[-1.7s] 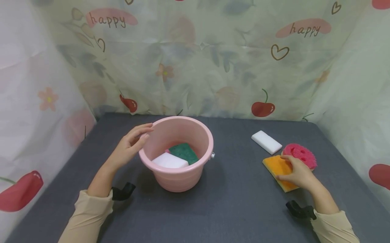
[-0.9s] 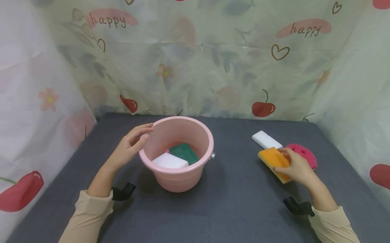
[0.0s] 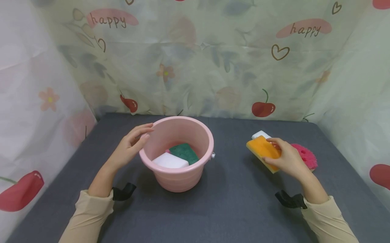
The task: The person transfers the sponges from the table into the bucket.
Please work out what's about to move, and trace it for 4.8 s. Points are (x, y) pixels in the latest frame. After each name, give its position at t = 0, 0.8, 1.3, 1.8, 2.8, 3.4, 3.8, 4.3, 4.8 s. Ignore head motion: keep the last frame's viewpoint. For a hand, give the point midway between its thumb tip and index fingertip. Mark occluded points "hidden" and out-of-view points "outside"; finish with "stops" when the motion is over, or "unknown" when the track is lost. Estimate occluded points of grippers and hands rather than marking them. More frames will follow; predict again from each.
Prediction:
orange rectangular sponge: (265, 153) (255, 141) (249, 135) (244, 130) (225, 121) (208, 122) (198, 126) (189, 129) (184, 133)
right hand: (262, 149) (254, 137) (248, 131) (243, 127) (225, 119) (209, 122) (199, 126) (191, 129) (186, 131)

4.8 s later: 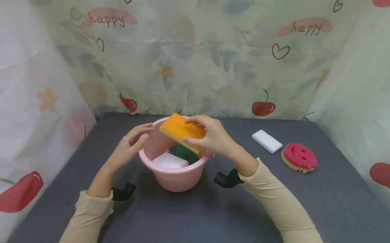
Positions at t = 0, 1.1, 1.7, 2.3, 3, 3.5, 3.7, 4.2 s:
orange rectangular sponge: (183, 132) (182, 151) stops
right hand: (185, 131) (180, 137) (196, 131) (230, 132) (263, 138) (286, 143) (290, 146) (295, 152)

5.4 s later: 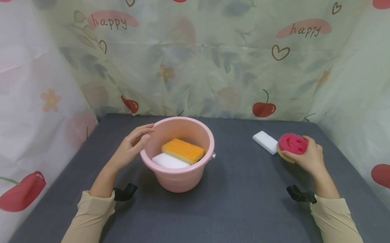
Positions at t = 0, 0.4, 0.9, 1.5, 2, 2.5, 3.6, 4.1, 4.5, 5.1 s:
round pink smiley sponge: (293, 146) (288, 143) (283, 141) (278, 137) (272, 135) (265, 132) (239, 128) (230, 126) (220, 125) (203, 127)
right hand: (290, 143) (285, 140) (281, 137) (276, 134) (269, 133) (261, 130) (237, 128) (227, 126) (219, 125) (203, 128)

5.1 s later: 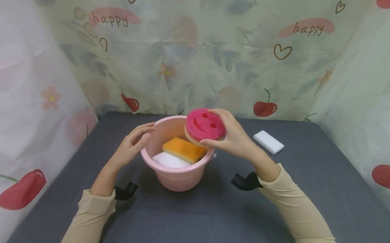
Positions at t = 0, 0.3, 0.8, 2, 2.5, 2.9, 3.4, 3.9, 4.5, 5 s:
round pink smiley sponge: (205, 126) (197, 130) (186, 135) (186, 142) stops
right hand: (204, 127) (197, 129) (186, 134) (184, 133) (203, 131) (220, 131) (237, 134) (255, 134) (268, 139) (272, 143)

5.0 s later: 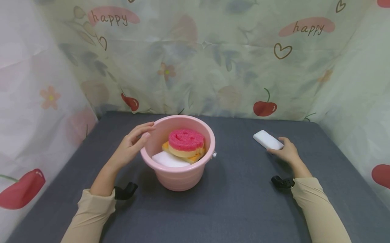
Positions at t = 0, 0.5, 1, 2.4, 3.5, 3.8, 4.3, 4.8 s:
white rectangular sponge: (269, 141) (269, 141) (267, 137) (259, 130) (250, 124) (245, 124) (237, 122) (226, 125)
right hand: (271, 143) (272, 143) (271, 140) (263, 134) (254, 128) (251, 127) (245, 128) (236, 130)

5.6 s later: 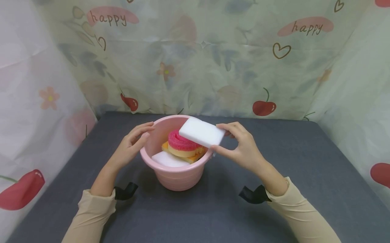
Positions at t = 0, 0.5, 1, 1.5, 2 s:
white rectangular sponge: (202, 132) (190, 139) (177, 144) (170, 145) hidden
right hand: (213, 138) (202, 143) (189, 147) (181, 149) unknown

